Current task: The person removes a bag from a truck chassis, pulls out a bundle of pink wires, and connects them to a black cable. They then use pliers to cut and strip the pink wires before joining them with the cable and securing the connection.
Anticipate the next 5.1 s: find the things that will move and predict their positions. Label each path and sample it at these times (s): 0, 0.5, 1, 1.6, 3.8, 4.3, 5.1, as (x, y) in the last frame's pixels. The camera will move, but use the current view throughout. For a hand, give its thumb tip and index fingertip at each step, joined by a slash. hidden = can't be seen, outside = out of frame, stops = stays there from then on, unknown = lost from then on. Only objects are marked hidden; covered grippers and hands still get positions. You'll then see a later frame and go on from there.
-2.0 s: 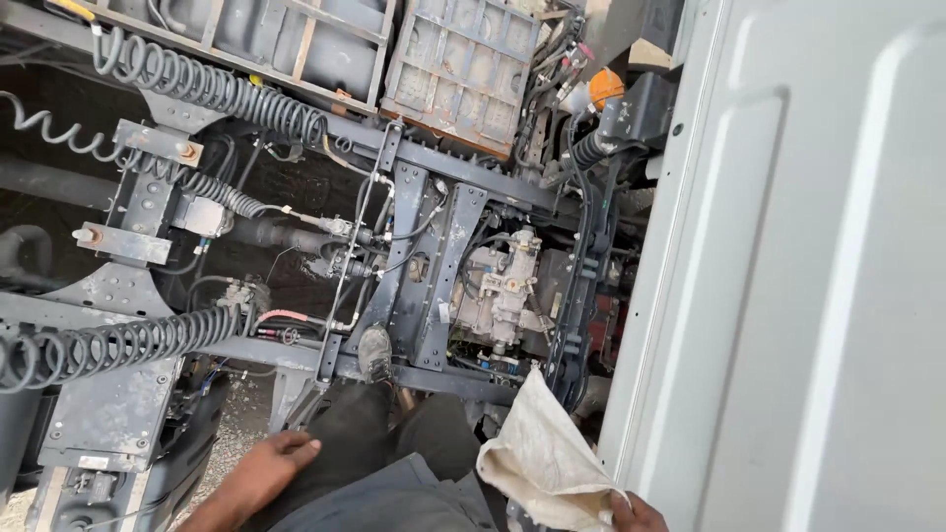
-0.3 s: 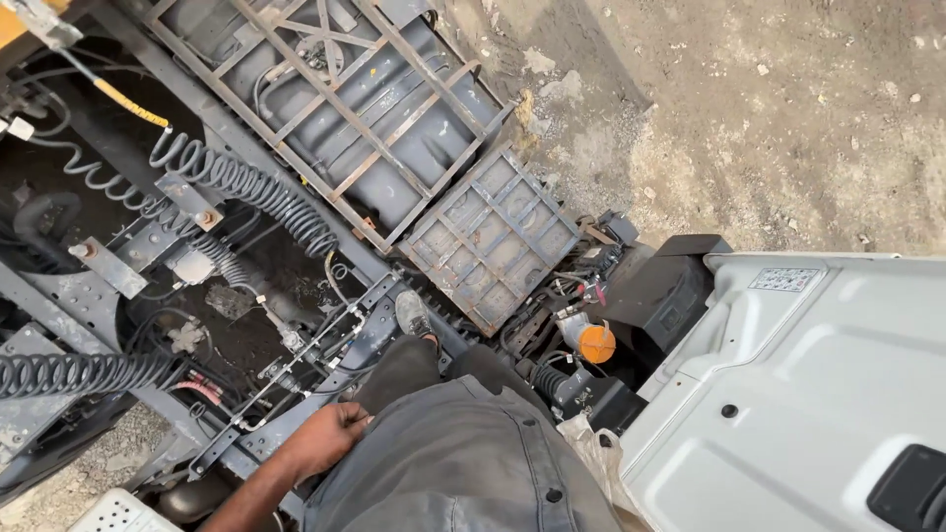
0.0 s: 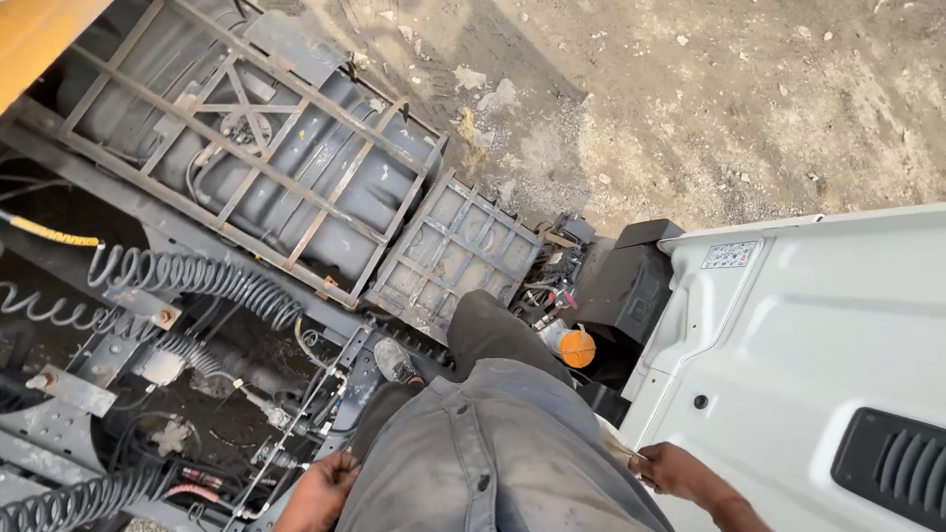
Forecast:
white woven sack: (618, 443) (629, 196) (597, 119) (447, 152) (330, 492) (356, 473) (336, 472)
right hand: (633, 456)/(635, 475) (644, 266)/(654, 283) (615, 121)/(627, 132) (462, 107)/(480, 103) (245, 483)/(250, 479) (302, 497)/(307, 484) (290, 469)/(291, 469)

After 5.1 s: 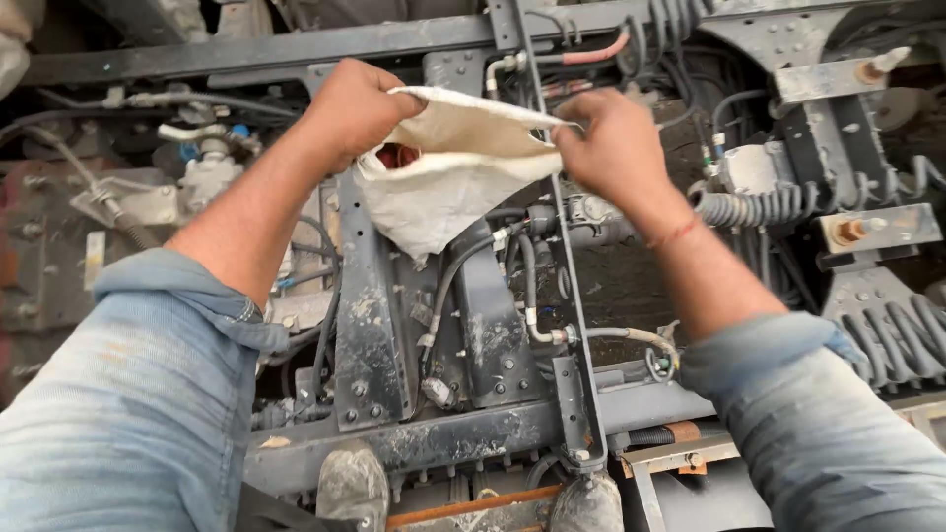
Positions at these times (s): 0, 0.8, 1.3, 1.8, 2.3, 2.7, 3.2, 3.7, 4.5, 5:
white woven sack: (448, 166) (461, 177) (425, 174) (404, 158) (413, 152) (424, 131) (436, 143) (447, 182) stops
bundle of pink wire: hidden hidden (400, 187) (404, 166) (409, 139) (410, 46) (371, 223) (354, 299) (461, 357) (446, 360)
tape roll with orange core: hidden hidden hidden hidden (431, 158) outside (450, 120) (407, 203) (421, 238) (428, 254)
left hand: (416, 96)/(407, 99) (415, 200)/(364, 165) (346, 157)/(369, 159) (339, 130)/(367, 149) (336, 125)/(366, 136) (348, 137)/(362, 168) (344, 90)/(360, 94) (297, 180)/(304, 183) (422, 341)/(405, 338) (388, 363)/(382, 356)
right hand: (557, 107)/(554, 110) (410, 276)/(396, 236) (429, 179)/(415, 164) (386, 140)/(378, 129) (391, 129)/(386, 131) (379, 78)/(350, 81) unknown

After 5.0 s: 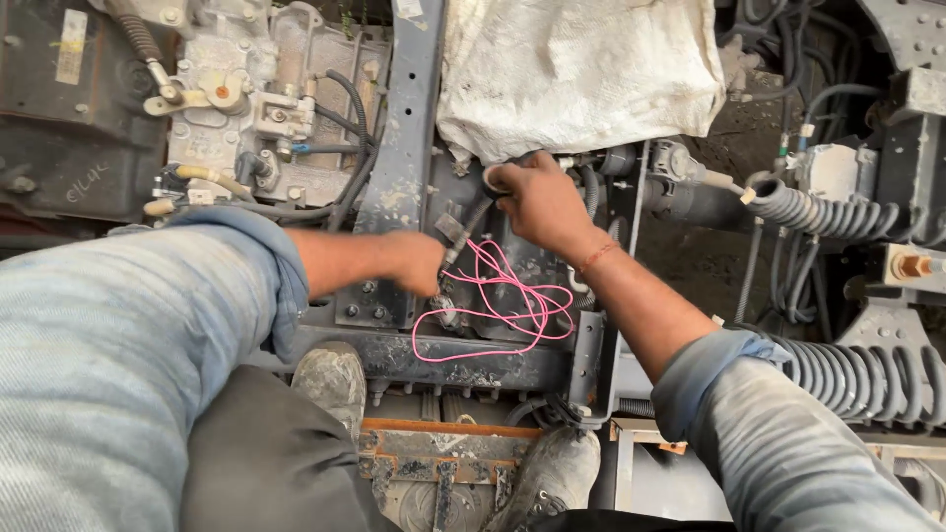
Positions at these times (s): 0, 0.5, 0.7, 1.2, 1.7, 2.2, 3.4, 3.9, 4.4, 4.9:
bundle of pink wire: (500, 299) (500, 299) (477, 299) (502, 328) (513, 340) stops
tape roll with orange core: (500, 179) (396, 149) stops
black corrugated cable with connector: (473, 219) (473, 219) (473, 219) (473, 219) (494, 210) (479, 206) (481, 196) (484, 207) stops
left hand: (429, 286)/(421, 276) (389, 248)/(380, 239) (418, 277)/(401, 268) (443, 288)/(445, 288) (452, 295)/(467, 284) (444, 285)/(456, 280) (456, 288)/(447, 273) (456, 293)/(456, 283) stops
right hand: (501, 204)/(495, 174) (427, 182)/(405, 167) (464, 322)/(471, 280) (510, 346)/(497, 337) (453, 285)/(484, 244) (479, 277)/(480, 282) (451, 235)/(478, 234) (484, 274)/(483, 274) (466, 278)/(468, 285) (475, 285)/(484, 284)

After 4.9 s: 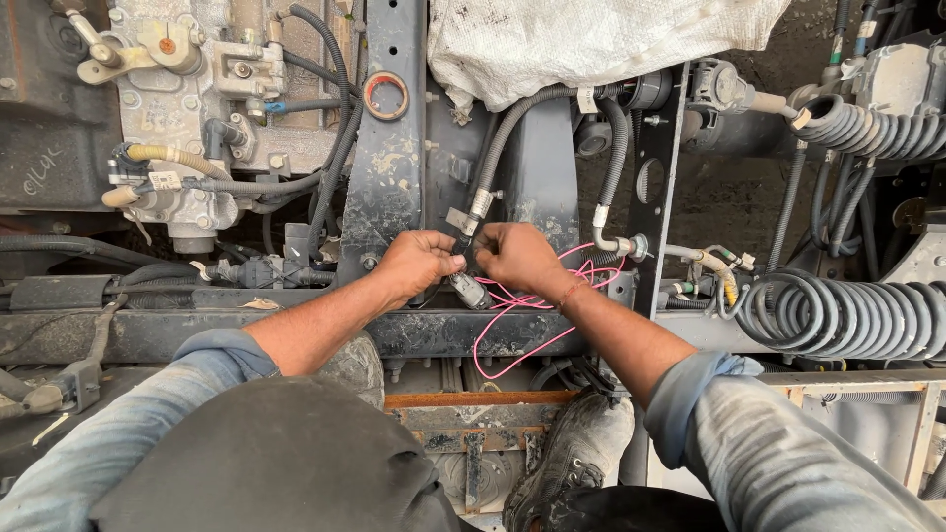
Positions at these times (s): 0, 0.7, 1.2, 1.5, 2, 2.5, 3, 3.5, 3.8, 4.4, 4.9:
left hand: (463, 262)/(461, 251) (464, 259)/(465, 250) (457, 250)/(470, 247) (457, 245)/(457, 250) (453, 248)/(462, 238) (456, 245)/(455, 251) (479, 280)/(470, 269) (469, 246)/(472, 243) (462, 250)/(474, 250) (443, 272)/(433, 268) (468, 285)/(462, 292)
right hand: (485, 255)/(494, 252) (472, 239)/(478, 246) (466, 250)/(471, 251) (480, 243)/(481, 233) (500, 252)/(489, 242) (467, 233)/(473, 230) (463, 247)/(478, 267) (476, 257)/(480, 265) (486, 256)/(494, 251) (452, 248)/(464, 264) (467, 283)/(469, 284)

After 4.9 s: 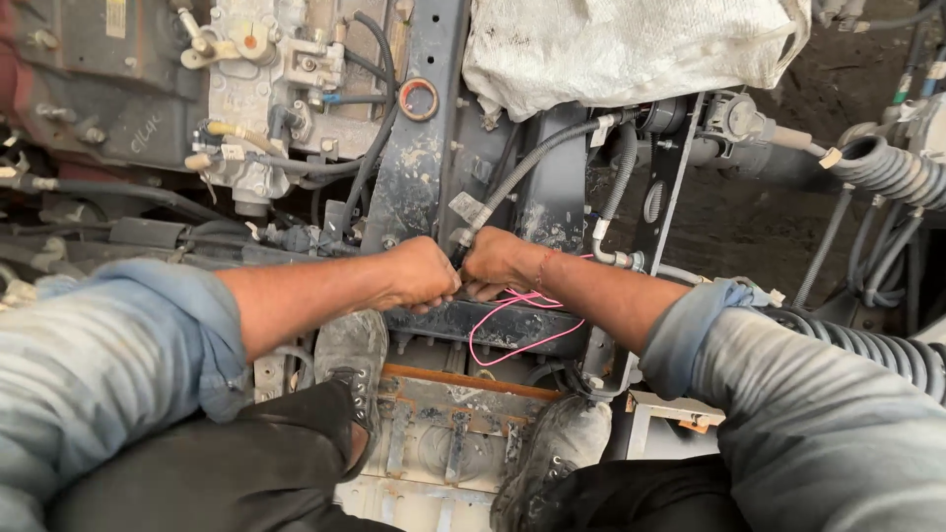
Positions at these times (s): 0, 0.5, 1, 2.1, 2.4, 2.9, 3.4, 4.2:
black corrugated cable with connector: (503, 189) (503, 185) (491, 193) (481, 212) (492, 201) (496, 205) stops
left hand: (459, 283)/(453, 288) (475, 281)/(466, 275) (459, 289)/(474, 274) (439, 304)/(430, 315) (456, 280)/(461, 269) (450, 298)/(470, 284) (422, 314)/(422, 319) (460, 288)/(459, 289)
right hand: (460, 281)/(463, 283) (498, 271)/(494, 278) (492, 275)/(497, 267) (460, 297)/(454, 301) (491, 308)/(491, 298) (485, 263)/(491, 254) (433, 276)/(455, 308) (482, 292)/(484, 287)

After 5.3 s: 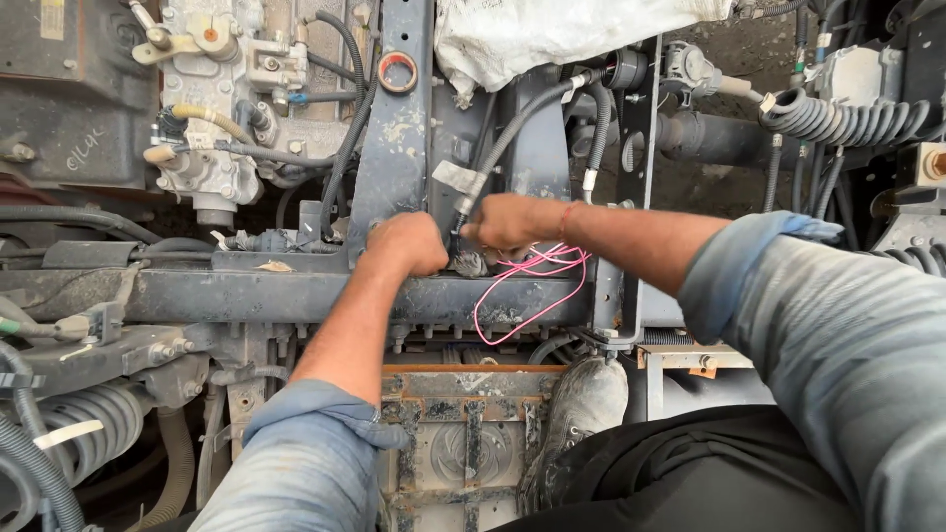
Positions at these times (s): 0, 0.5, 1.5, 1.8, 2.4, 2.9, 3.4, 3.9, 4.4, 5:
left hand: (425, 254)/(419, 247) (475, 289)/(475, 296) (469, 249)/(477, 233) (465, 253)/(478, 228) (452, 220)/(463, 231) (468, 237)/(476, 238) (473, 258)/(495, 253) (482, 230)/(482, 231) (467, 228)/(481, 231) (455, 202)/(458, 202)
right hand: (469, 231)/(497, 241) (463, 256)/(471, 264) (517, 224)/(509, 230) (514, 188)/(520, 183) (492, 179)/(507, 164) (466, 219)/(488, 253) (495, 260)/(490, 252) (511, 240)/(509, 245) (527, 169)/(530, 165) (475, 225)/(487, 242)

